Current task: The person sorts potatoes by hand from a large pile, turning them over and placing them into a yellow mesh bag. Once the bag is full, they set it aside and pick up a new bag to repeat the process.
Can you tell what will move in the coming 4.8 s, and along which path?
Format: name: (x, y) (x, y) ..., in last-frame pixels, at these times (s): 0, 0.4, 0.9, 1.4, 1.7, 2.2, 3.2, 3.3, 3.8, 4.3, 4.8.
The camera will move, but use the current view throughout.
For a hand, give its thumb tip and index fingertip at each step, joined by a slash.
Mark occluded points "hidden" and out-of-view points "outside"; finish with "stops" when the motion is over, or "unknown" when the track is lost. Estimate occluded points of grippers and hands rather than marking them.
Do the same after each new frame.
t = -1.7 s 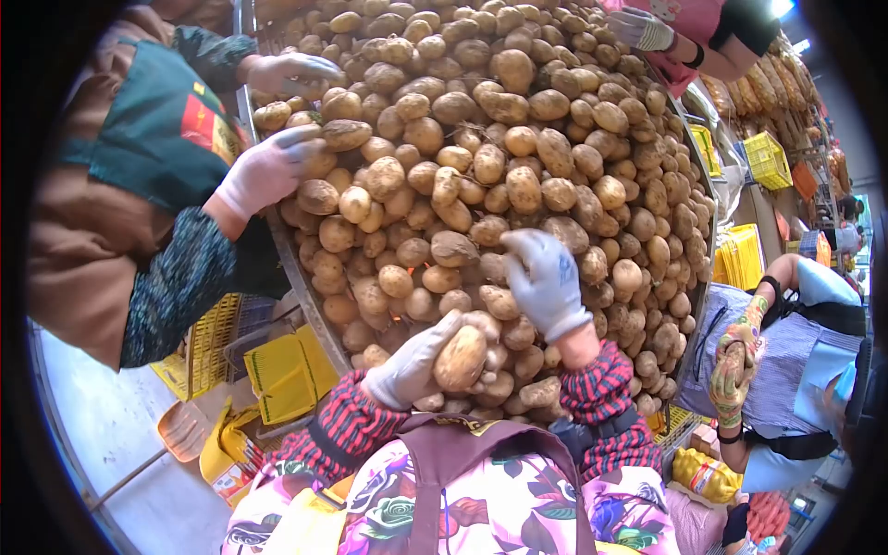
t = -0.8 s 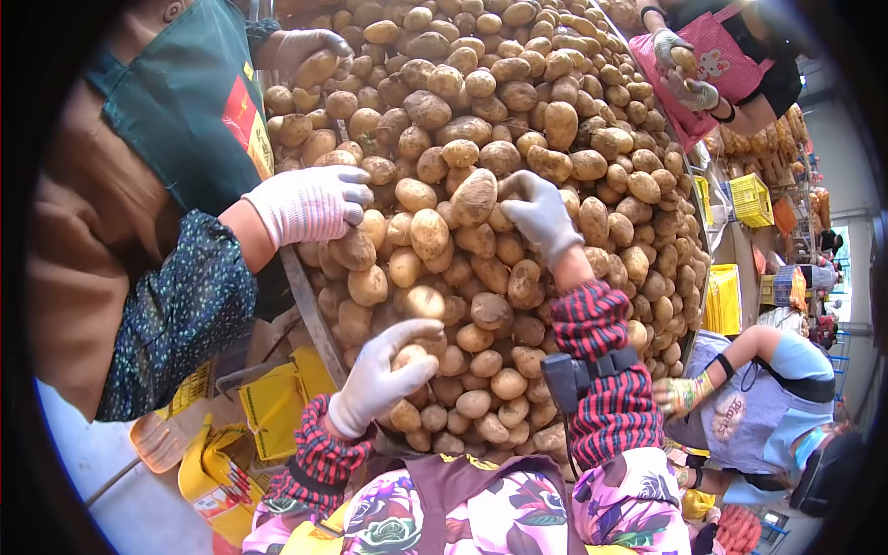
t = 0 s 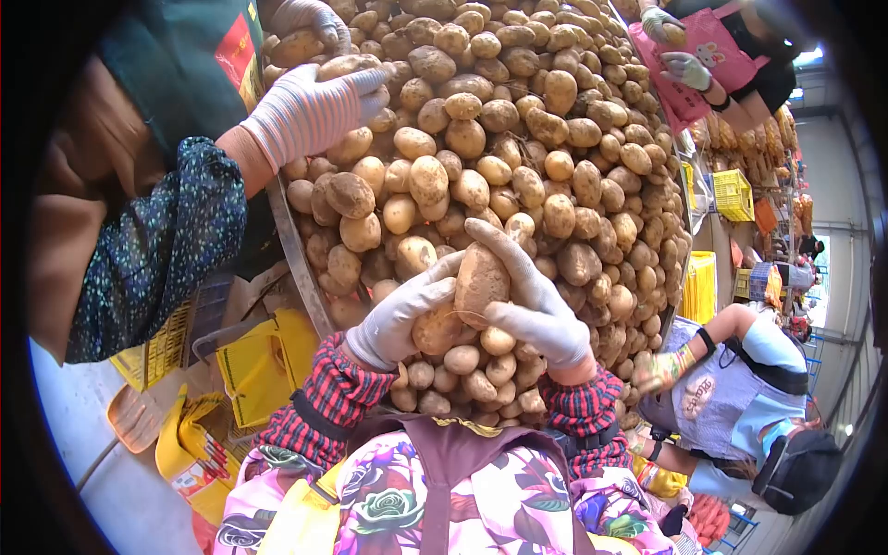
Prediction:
oval tan potato: (437, 327) (434, 389) (460, 431) (407, 404) (373, 358) (373, 372) hidden hidden hidden hidden hidden
large oblong potato: (480, 284) (479, 346) (498, 393) (439, 371) (397, 315) (379, 322) hidden hidden hidden hidden hidden
round brown potato: (465, 137) (465, 137) (465, 137) (465, 137) (461, 137) (522, 225) hidden hidden hidden hidden hidden
left hand: (452, 274)/(485, 256) (464, 352)/(489, 311) (472, 402)/(509, 368) (417, 375)/(460, 347) (372, 319)/(414, 295) (340, 326)/(393, 296) (238, 367)/(243, 359) (256, 366)/(250, 355) (515, 418)/(546, 398) (540, 347)/(546, 340) (528, 407)/(543, 388)
right hand: (487, 322)/(478, 230) (453, 390)/(481, 293) (510, 336)/(498, 296) (480, 200)/(481, 180) (464, 152)/(467, 119) (566, 236)/(531, 179) (419, 370)/(416, 344) (461, 360)/(470, 330) (530, 417)/(550, 402) (536, 405)/(553, 385) (562, 382)/(583, 361)

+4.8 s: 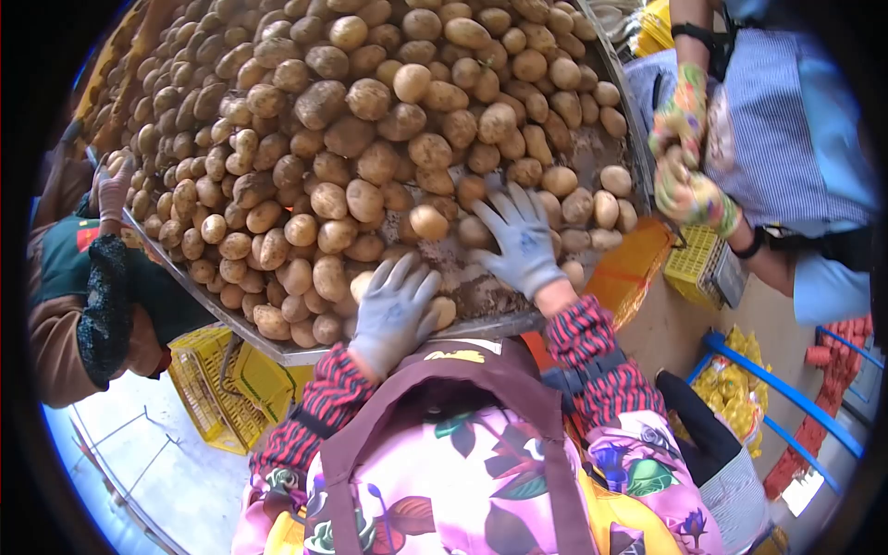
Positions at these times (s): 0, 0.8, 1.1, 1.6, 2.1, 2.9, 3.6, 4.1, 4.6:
handful of small potatoes: hidden (359, 301) (381, 320) (347, 336) (303, 361) (272, 398) (281, 385) (280, 375) (289, 371)
left hand: (434, 309)/(437, 274) (345, 250)/(381, 268) (354, 285)/(398, 276) (299, 319)/(336, 300) (258, 353)/(283, 323) (238, 401)/(246, 373) (246, 388)/(257, 361) (244, 374)/(258, 346) (249, 370)/(267, 338)
right hand: (476, 248)/(480, 202) (465, 208)/(469, 192) (428, 248)/(416, 228) (457, 288)/(451, 250) (442, 278)/(429, 232) (409, 305)/(394, 287) (337, 322)/(312, 287) (424, 268)/(416, 222) (442, 304)/(415, 280)

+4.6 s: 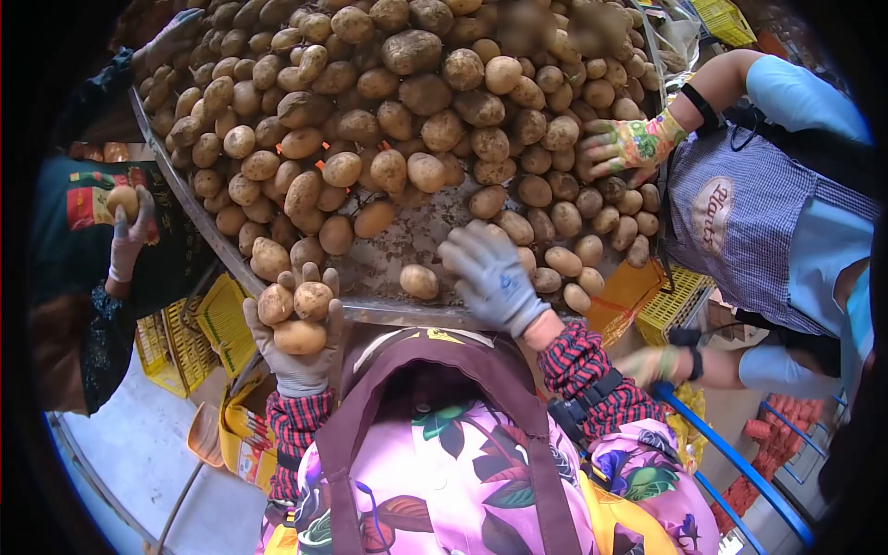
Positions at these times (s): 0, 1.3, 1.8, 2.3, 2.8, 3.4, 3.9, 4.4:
handful of small potatoes: (297, 316) (392, 244) (389, 226) (392, 227) (404, 197) (424, 159) (480, 299) (508, 448)
left hand: (247, 305)/(283, 273) (337, 206)/(410, 194) (329, 192)/(406, 176) (329, 190)/(413, 180) (349, 159)/(415, 152) (364, 121)/(442, 119) (468, 245)/(511, 266) (518, 450)/(504, 455)
right hand: (465, 284)/(450, 253) (537, 135)/(558, 111) (505, 180)/(529, 149) (543, 136)/(568, 115) (523, 129)/(550, 95) (556, 133)/(556, 109) (567, 300)/(559, 273) (507, 461)/(506, 442)

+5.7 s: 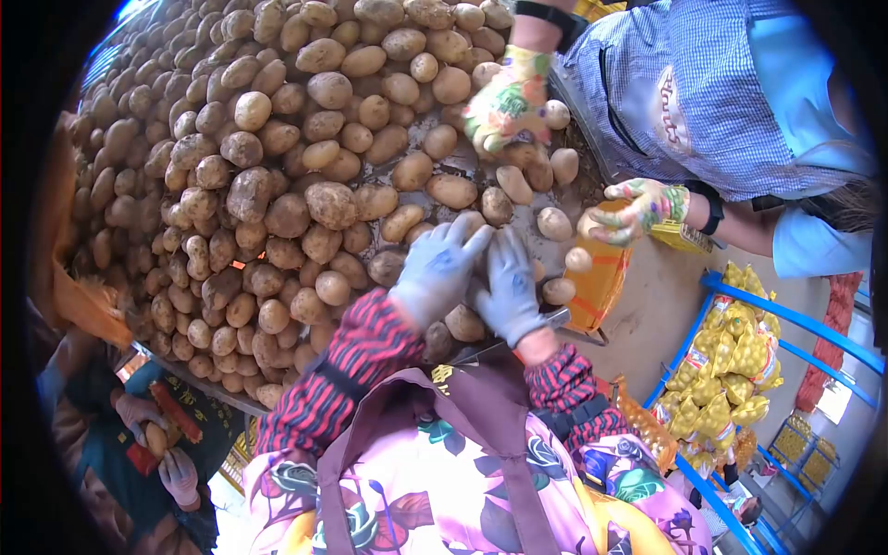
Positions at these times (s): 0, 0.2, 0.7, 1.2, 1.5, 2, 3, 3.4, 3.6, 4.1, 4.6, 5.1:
handful of smooth small potatoes: hidden hidden (346, 322) (386, 235) (409, 192) (324, 265) (308, 287) (264, 326) (260, 342) (320, 409) (524, 448) hidden
pair of small potatoes: hidden hidden hidden hidden hidden hidden hidden hidden (306, 157) (399, 386) (530, 445) hidden
left hand: (461, 268)/(481, 236) (471, 254)/(487, 230) (333, 286)/(362, 279) (391, 132)/(403, 76) (429, 244)/(440, 201) (299, 247)/(338, 212) (278, 278)/(295, 249) (245, 322)/(253, 285) (232, 341)/(246, 304) (292, 405)/(316, 387) (526, 434)/(528, 443) (431, 341)/(438, 310)
right hand: (478, 282)/(486, 240) (500, 264)/(504, 243) (397, 217)/(393, 187) (433, 95)/(430, 69) (454, 145)/(451, 118) (387, 144)/(382, 117) (404, 142)/(399, 124) (326, 160)/(304, 139) (312, 162)/(289, 142) (389, 381)/(379, 357) (544, 438)/(537, 422) (467, 306)/(479, 276)

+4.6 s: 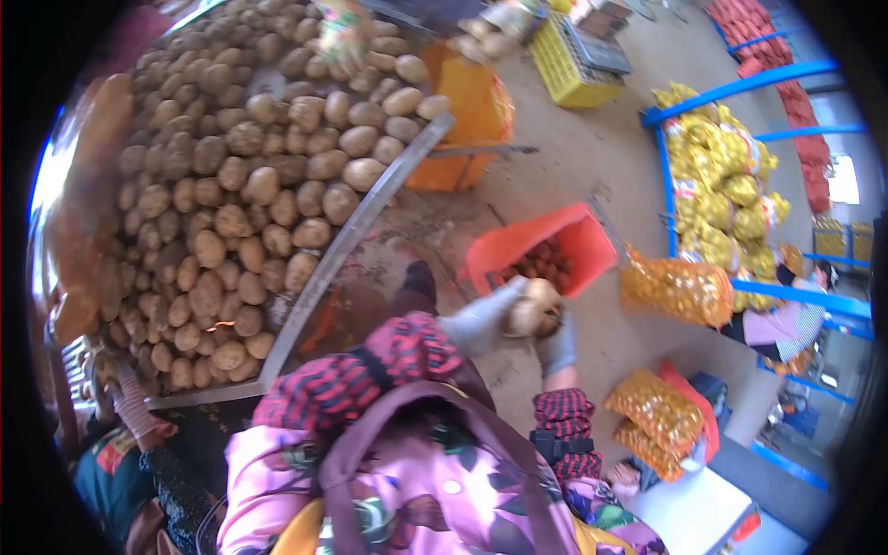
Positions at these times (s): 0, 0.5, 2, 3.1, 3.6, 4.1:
handful of brown and pale potatoes: hidden hidden (227, 227) (229, 367) (201, 390) (181, 383)
left hand: (517, 285)/(534, 302) (326, 224)/(316, 189) (197, 226)/(232, 191) (199, 380)/(211, 332) (180, 396)/(188, 358) (160, 379)/(173, 345)
right hand: (559, 298)/(540, 289) (324, 150)/(317, 117) (246, 123)/(239, 110) (229, 206)/(214, 197) (199, 204)/(188, 182) (190, 143)/(197, 123)

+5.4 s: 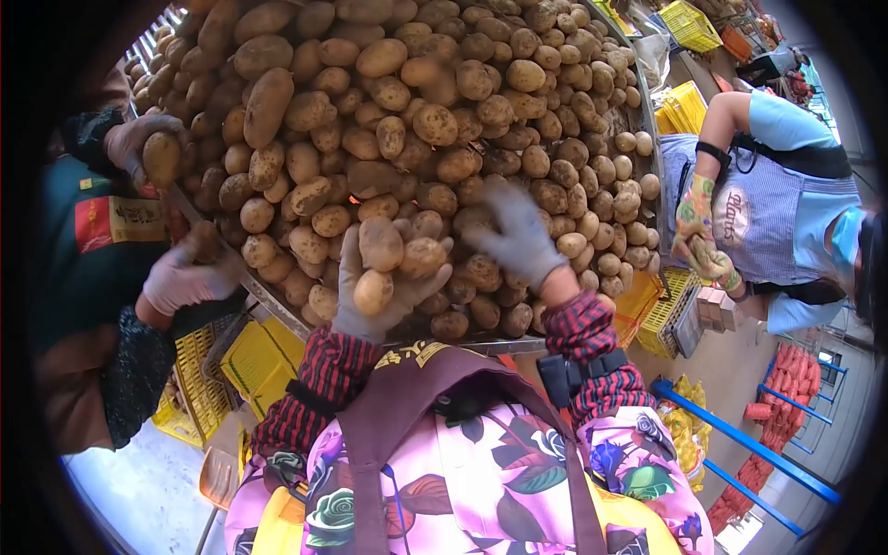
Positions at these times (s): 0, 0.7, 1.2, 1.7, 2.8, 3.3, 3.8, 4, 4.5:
handful of brown and pale potatoes: (390, 261) (365, 284) (395, 315) (554, 353) hidden hidden hidden hidden hidden
large round muddy potato: hidden hidden hidden hidden hidden hidden (528, 220) (526, 226) (524, 257)
left hand: (342, 229)/(404, 221) (312, 253)/(364, 249) (343, 279)/(406, 263) (553, 341)/(563, 355) (451, 295)/(463, 265) (541, 197)/(561, 177) (514, 242)/(527, 199) (512, 247)/(520, 201) (534, 264)/(531, 231)
right hand: (470, 242)/(478, 198) (493, 188)/(491, 170) (422, 295)/(425, 250) (555, 355)/(549, 333) (522, 236)/(539, 219) (577, 199)/(604, 182) (557, 190)/(562, 176) (549, 227)/(553, 216) (542, 235)/(533, 232)

